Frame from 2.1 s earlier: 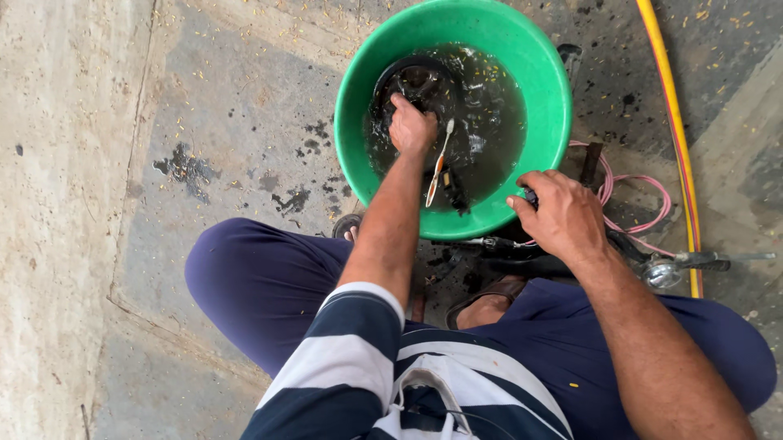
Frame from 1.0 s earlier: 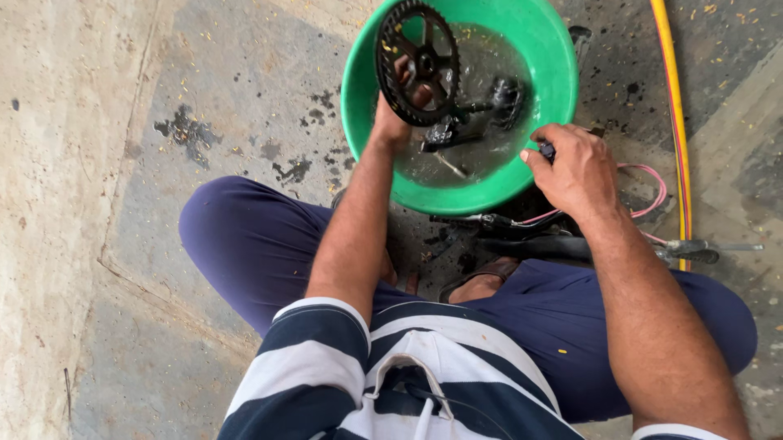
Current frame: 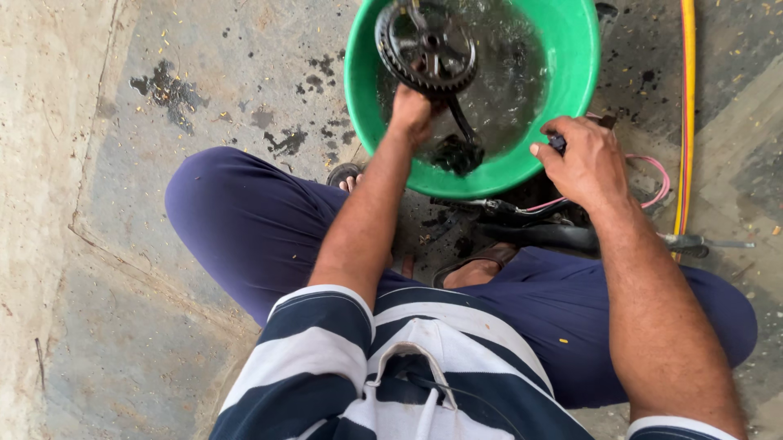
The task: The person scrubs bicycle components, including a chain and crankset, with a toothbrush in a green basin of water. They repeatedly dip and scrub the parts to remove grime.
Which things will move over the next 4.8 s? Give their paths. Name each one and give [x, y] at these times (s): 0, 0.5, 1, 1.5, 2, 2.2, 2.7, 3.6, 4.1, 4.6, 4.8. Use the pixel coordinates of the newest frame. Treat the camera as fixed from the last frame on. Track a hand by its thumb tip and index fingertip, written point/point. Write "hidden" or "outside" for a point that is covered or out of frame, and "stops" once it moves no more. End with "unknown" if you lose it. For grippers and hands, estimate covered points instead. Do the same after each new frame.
black bicycle crankset with pedal: [429, 49] [436, 69] [437, 71] [449, 77] [452, 68] [462, 63] stops
white and orange toothbrush: hidden hidden hidden hidden hidden hidden hidden [464, 140] [453, 79] [461, 91] [451, 88]
small dark rag: [557, 143] [543, 138] [513, 118] [507, 128] [467, 56] [474, 63] [463, 156] hidden hidden hidden hidden
left hand: [439, 73]/[429, 51] [451, 114]/[456, 107] [403, 95]/[407, 97] [444, 113]/[435, 106] [413, 73]/[428, 71] [411, 89]/[423, 88] [454, 108]/[452, 101] [422, 72]/[428, 84] [426, 70]/[445, 67] [431, 68]/[448, 66] [423, 71]/[446, 68]
right hand: [536, 147]/[548, 129] [528, 148]/[535, 127] [505, 129]/[516, 100] [498, 118]/[507, 101] [459, 63]/[454, 52] [474, 66]/[469, 56] [469, 166]/[466, 148] [485, 152]/[481, 124] [474, 99]/[482, 100] [477, 103]/[488, 101] [481, 108]/[491, 109]

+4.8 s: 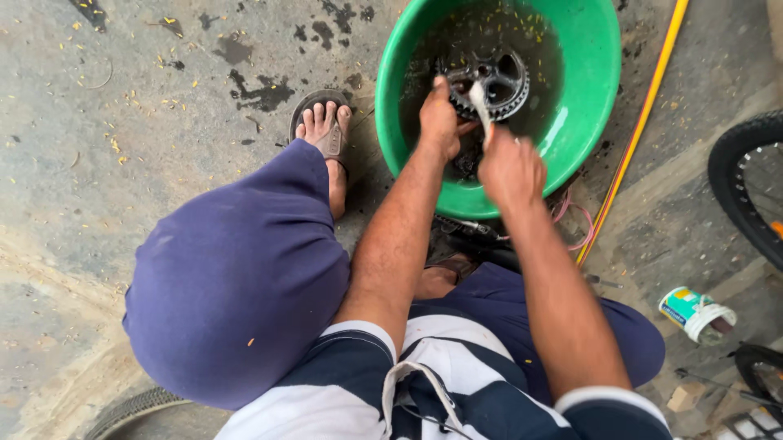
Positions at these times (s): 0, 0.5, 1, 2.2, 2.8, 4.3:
black bicycle crankset with pedal: [485, 81] [484, 80] [484, 81] [480, 83] [476, 84] [469, 93]
white and orange toothbrush: [486, 119] [503, 132] [511, 127] [533, 87] [516, 124] [457, 118]
left hand: [440, 75]/[460, 79] [436, 77]/[461, 83] [432, 80]/[454, 89] [456, 82]/[453, 89] [448, 83]/[446, 88] [416, 79]/[432, 78]
right hand: [499, 144]/[504, 146] [500, 144]/[503, 139] [503, 146]/[508, 141] [536, 110]/[540, 115] [528, 140]/[531, 142] [473, 145]/[467, 124]

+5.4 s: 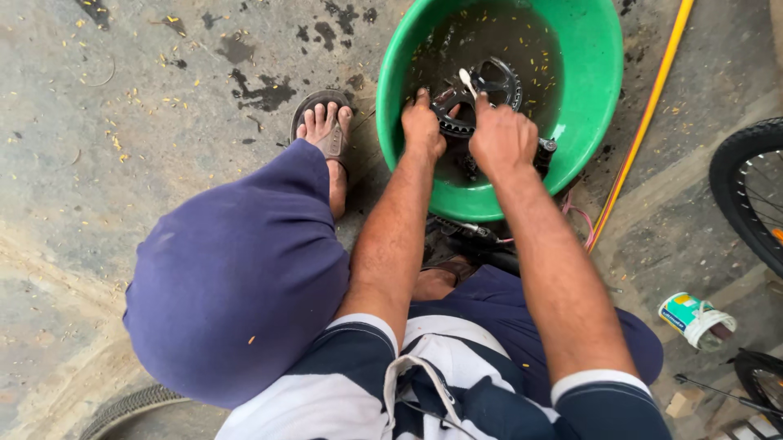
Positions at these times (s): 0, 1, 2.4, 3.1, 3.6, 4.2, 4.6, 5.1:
white and orange toothbrush: [473, 94] [494, 153] [509, 152] [520, 190] [475, 151] [481, 141] [459, 129] [450, 130]
left hand: [421, 82]/[429, 79] [418, 83]/[431, 81] [407, 77]/[431, 80] [403, 80]/[427, 77] [404, 71]/[430, 77] [405, 73]/[435, 86] [405, 79]/[437, 81] [412, 83]/[437, 78]
right hand: [495, 135]/[487, 104] [503, 169]/[500, 144] [515, 171]/[517, 157] [514, 205]/[517, 190] [487, 163]/[485, 149] [490, 156]/[486, 141] [462, 133]/[457, 124] [460, 141]/[454, 131]

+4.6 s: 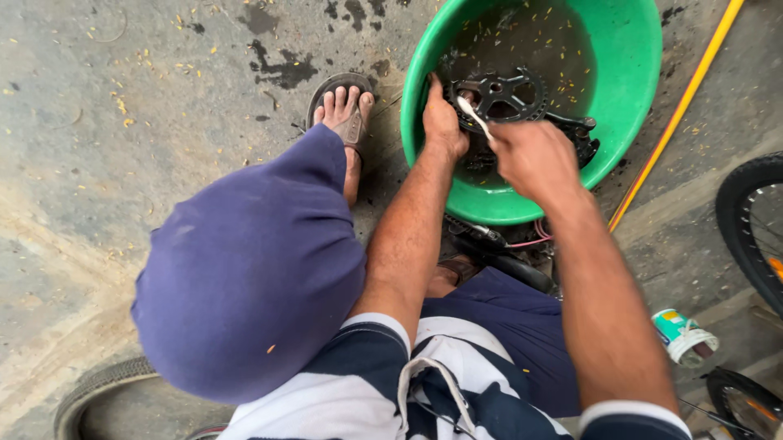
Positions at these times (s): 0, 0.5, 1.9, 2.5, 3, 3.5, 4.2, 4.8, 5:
black bicycle crankset with pedal: [498, 94] [501, 94] [492, 102] [501, 92] [497, 70] [496, 79] [526, 88] [529, 81] [533, 83]
white and orange toothbrush: [486, 130] [476, 129] [460, 153] [530, 171] [518, 146] [517, 153] [561, 187] [535, 120] [543, 117]
left hand: [431, 69]/[463, 76] [437, 74]/[464, 73] [438, 73]/[459, 74] [455, 70]/[468, 71] [452, 84]/[458, 75] [453, 91]/[470, 84] [474, 47]/[508, 58] [479, 39]/[513, 50] [484, 37]/[517, 48]
right hand: [489, 134]/[483, 124] [484, 142]/[479, 131] [478, 177]/[478, 163] [527, 179]/[538, 166] [508, 158]/[523, 140] [513, 160]/[520, 151] [572, 202]/[573, 187] [548, 139]/[551, 124] [530, 133]/[530, 119]

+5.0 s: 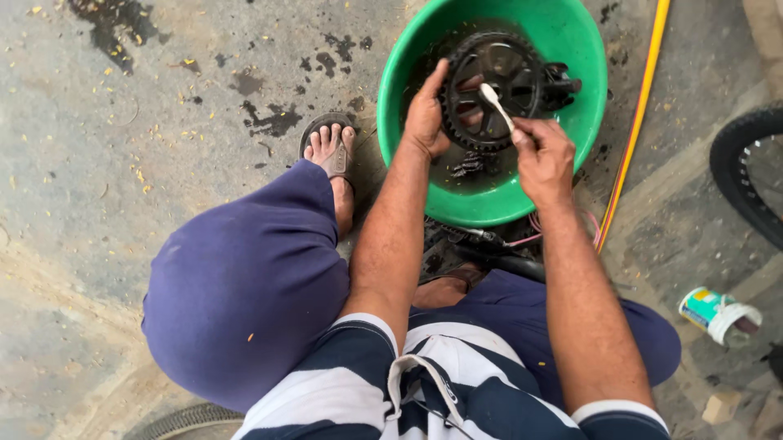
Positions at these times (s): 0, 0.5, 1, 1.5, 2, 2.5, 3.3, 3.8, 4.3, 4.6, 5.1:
black bicycle crankset with pedal: [493, 92] [500, 94] [503, 96] [508, 98] [505, 103] [502, 104] [501, 103] [502, 106] [506, 109] [518, 112] [523, 114]
white and orange toothbrush: [507, 119] [482, 128] [516, 114] [526, 87] [535, 80] [503, 96] [492, 90] [485, 148] [537, 141] [563, 127] [576, 129]
left hand: [440, 60]/[472, 64] [447, 55]/[482, 65] [457, 58]/[480, 60] [466, 63]/[488, 54] [467, 72]/[484, 44] [461, 63]/[482, 41] [433, 51]/[484, 44] [438, 50]/[483, 44] [475, 63]/[489, 44] [502, 70]/[511, 47] [518, 75]/[525, 51]
right hand: [498, 135]/[495, 123] [507, 140]/[506, 128] [524, 113]/[526, 105] [529, 105]/[529, 99] [524, 106]/[526, 99] [510, 110]/[511, 104] [502, 120]/[502, 116] [504, 148]/[503, 141] [544, 148]/[545, 139] [554, 148]/[554, 140] [556, 138]/[564, 135]

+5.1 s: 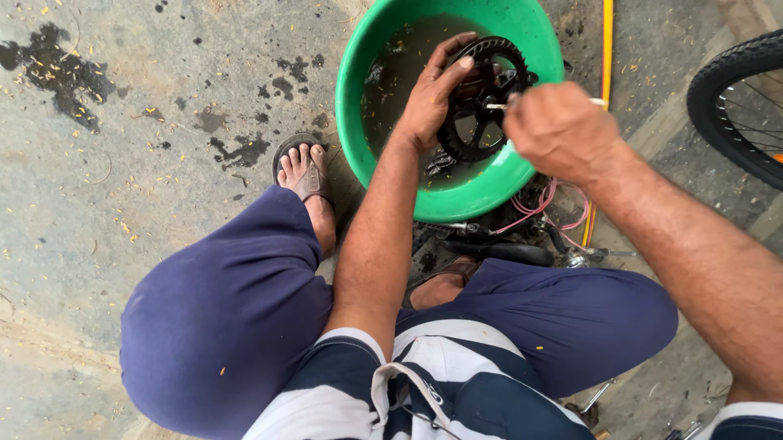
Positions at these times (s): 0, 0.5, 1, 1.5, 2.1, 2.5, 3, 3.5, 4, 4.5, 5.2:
white and orange toothbrush: [538, 105] [522, 114] [548, 52] [528, 50] [506, 120] [487, 116] [528, 50] [551, 90] [550, 89] [548, 113] [539, 133]
left hand: [471, 61]/[475, 37] [472, 57]/[482, 37] [456, 47]/[480, 45] [454, 45]/[476, 43] [451, 47]/[472, 43] [445, 46]/[465, 43] [447, 46]/[467, 43] [455, 47]/[473, 45] [460, 49]/[477, 47] [453, 46]/[471, 47] [450, 44]/[466, 44]
right hand: [520, 117]/[528, 113] [537, 136]/[538, 113] [562, 78]/[554, 59] [523, 66]/[539, 63] [500, 106]/[490, 109] [509, 135]/[500, 116] [549, 69]/[537, 57] [556, 101]/[553, 85] [571, 102]/[561, 91] [562, 126]/[558, 116] [549, 156]/[548, 152]

